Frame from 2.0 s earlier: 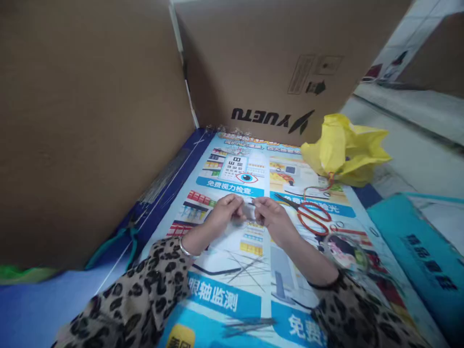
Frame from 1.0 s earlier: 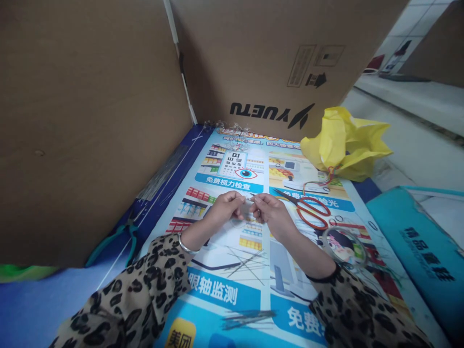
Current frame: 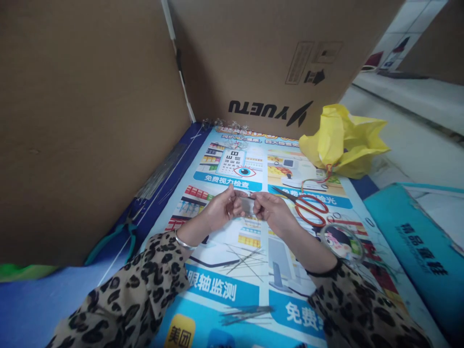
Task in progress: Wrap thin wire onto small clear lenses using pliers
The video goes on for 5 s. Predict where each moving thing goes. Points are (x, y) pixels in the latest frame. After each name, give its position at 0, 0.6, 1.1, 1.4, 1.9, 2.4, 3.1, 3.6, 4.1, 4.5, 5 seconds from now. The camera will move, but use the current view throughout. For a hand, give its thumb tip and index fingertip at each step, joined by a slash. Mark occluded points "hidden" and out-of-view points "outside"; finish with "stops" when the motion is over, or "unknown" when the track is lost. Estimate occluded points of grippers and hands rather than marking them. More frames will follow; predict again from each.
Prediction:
left hand: (231, 184)/(245, 196) (234, 184)/(246, 200) (233, 186)/(246, 196) (232, 184)/(245, 197) (233, 184)/(245, 200) (239, 191)/(246, 199) (239, 195)/(242, 202) (238, 193)/(248, 196) (237, 192)/(243, 194) (233, 189)/(238, 190) (231, 187)/(238, 188)
right hand: (258, 194)/(253, 197) (253, 199)/(255, 205) (258, 195)/(258, 200) (257, 196)/(256, 200) (256, 196)/(252, 197) (258, 196)/(254, 201) (255, 198)/(256, 205) (263, 191)/(265, 200) (258, 195)/(257, 197) stops

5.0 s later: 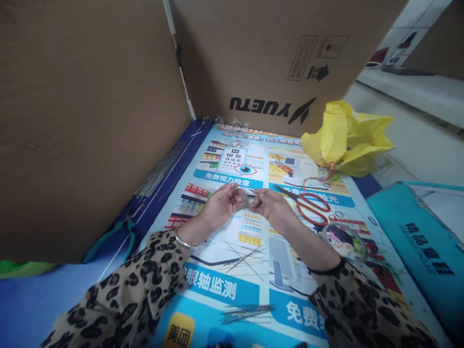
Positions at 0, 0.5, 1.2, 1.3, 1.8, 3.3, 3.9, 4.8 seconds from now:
small clear lens with wire rim: (247, 199) (244, 200) (256, 201) (258, 201) (257, 200) (233, 194) stops
left hand: (231, 185)/(239, 186) (236, 189)/(234, 188) (246, 204)/(252, 196) (251, 211)/(257, 198) (260, 225)/(261, 205) (186, 192)/(195, 191) (225, 213)/(235, 208) (230, 209)/(231, 208)

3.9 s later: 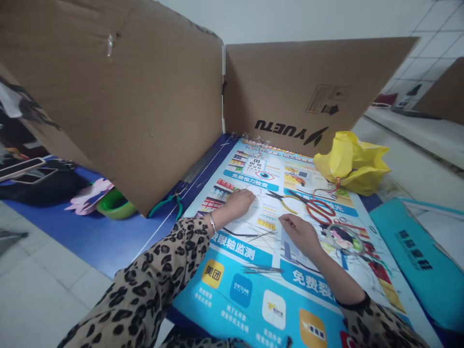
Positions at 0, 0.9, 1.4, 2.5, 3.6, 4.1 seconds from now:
bunch of short cut wires: (257, 235) (257, 235) (257, 235) (257, 235) (257, 235) (268, 238)
left hand: (249, 202)/(256, 201) (254, 197)/(254, 199) (257, 203)/(255, 203) (227, 178)/(226, 180) (226, 194)/(223, 193) (268, 252)/(274, 226)
right hand: (284, 222)/(281, 222) (394, 199)/(388, 199) unknown

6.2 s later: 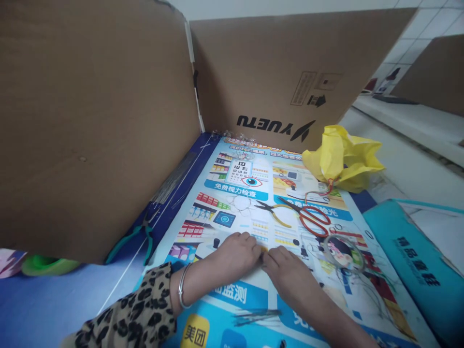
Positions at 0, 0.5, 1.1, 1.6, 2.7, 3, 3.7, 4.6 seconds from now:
yellow-handled pliers: (276, 211) (276, 211) (276, 211) (276, 211) (276, 211) (276, 211) (277, 207) (299, 211)
bunch of short cut wires: (262, 253) (262, 256) (250, 256) (251, 256) (259, 262) stops
long thin wire strand: hidden hidden hidden hidden (258, 206) (289, 211) (283, 197) (283, 202)
left hand: (254, 256)/(255, 256) (257, 260)/(255, 258) (233, 209)/(231, 213) (226, 191)/(225, 190) (253, 204)/(252, 207) (289, 212)/(282, 211) (284, 188)/(277, 191) (285, 190)/(280, 197)
right hand: (270, 264)/(266, 265) (275, 265)/(267, 269) (267, 262)/(262, 266) (267, 262)/(265, 267) (266, 265)/(265, 265) (286, 238)/(282, 234) (278, 209)/(277, 208) (297, 216)/(305, 207)

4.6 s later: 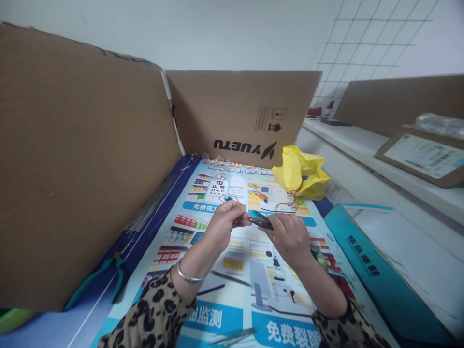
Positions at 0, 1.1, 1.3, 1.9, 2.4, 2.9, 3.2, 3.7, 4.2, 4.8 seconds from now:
yellow-handled pliers: (265, 223) (265, 232) (264, 235) (262, 235) (266, 238) (252, 257) (257, 250) (256, 241) (267, 248) (267, 248)
long thin wire strand: (248, 217) (248, 222) (248, 225) (247, 227) (248, 228) (244, 211) (233, 203) (254, 213) (262, 225) (260, 223)
left hand: (246, 206)/(243, 212) (250, 215)/(246, 216) (249, 218)/(246, 220) (249, 220)/(246, 221) (250, 221)/(248, 222) (245, 207)/(244, 210) (237, 200)/(236, 203) (254, 215)/(255, 210) (265, 229)/(264, 232) (245, 225)/(251, 225)
right hand: (263, 228)/(269, 219) (262, 235)/(263, 232) (260, 238)/(260, 236) (259, 239)/(261, 235) (261, 241)/(264, 243) (250, 264)/(253, 262) (253, 258)/(256, 251) (251, 247)/(254, 240) (263, 231)/(257, 229) (270, 228)/(270, 229)

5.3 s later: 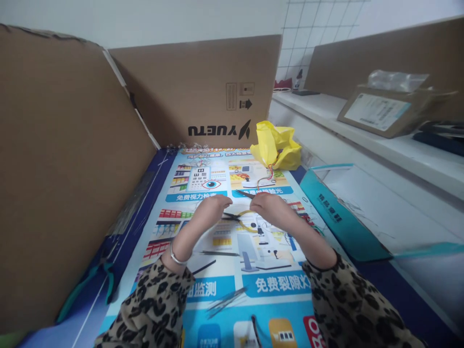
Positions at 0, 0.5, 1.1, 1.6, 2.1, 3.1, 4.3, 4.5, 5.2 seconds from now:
long thin wire strand: (241, 204) (243, 212) (244, 201) (244, 199) (241, 199) (269, 220) (292, 223) stops
left hand: (226, 206)/(234, 206) (231, 217)/(236, 220) (231, 205)/(237, 205) (237, 203)/(240, 202) (230, 202)/(236, 201) (264, 223)/(263, 228) (278, 224)/(282, 224) stops
right hand: (253, 205)/(255, 212) (253, 212)/(255, 218) (254, 203)/(255, 206) (251, 200)/(253, 202) (248, 201)/(250, 203) (277, 220)/(270, 219) (305, 219)/(305, 228) stops

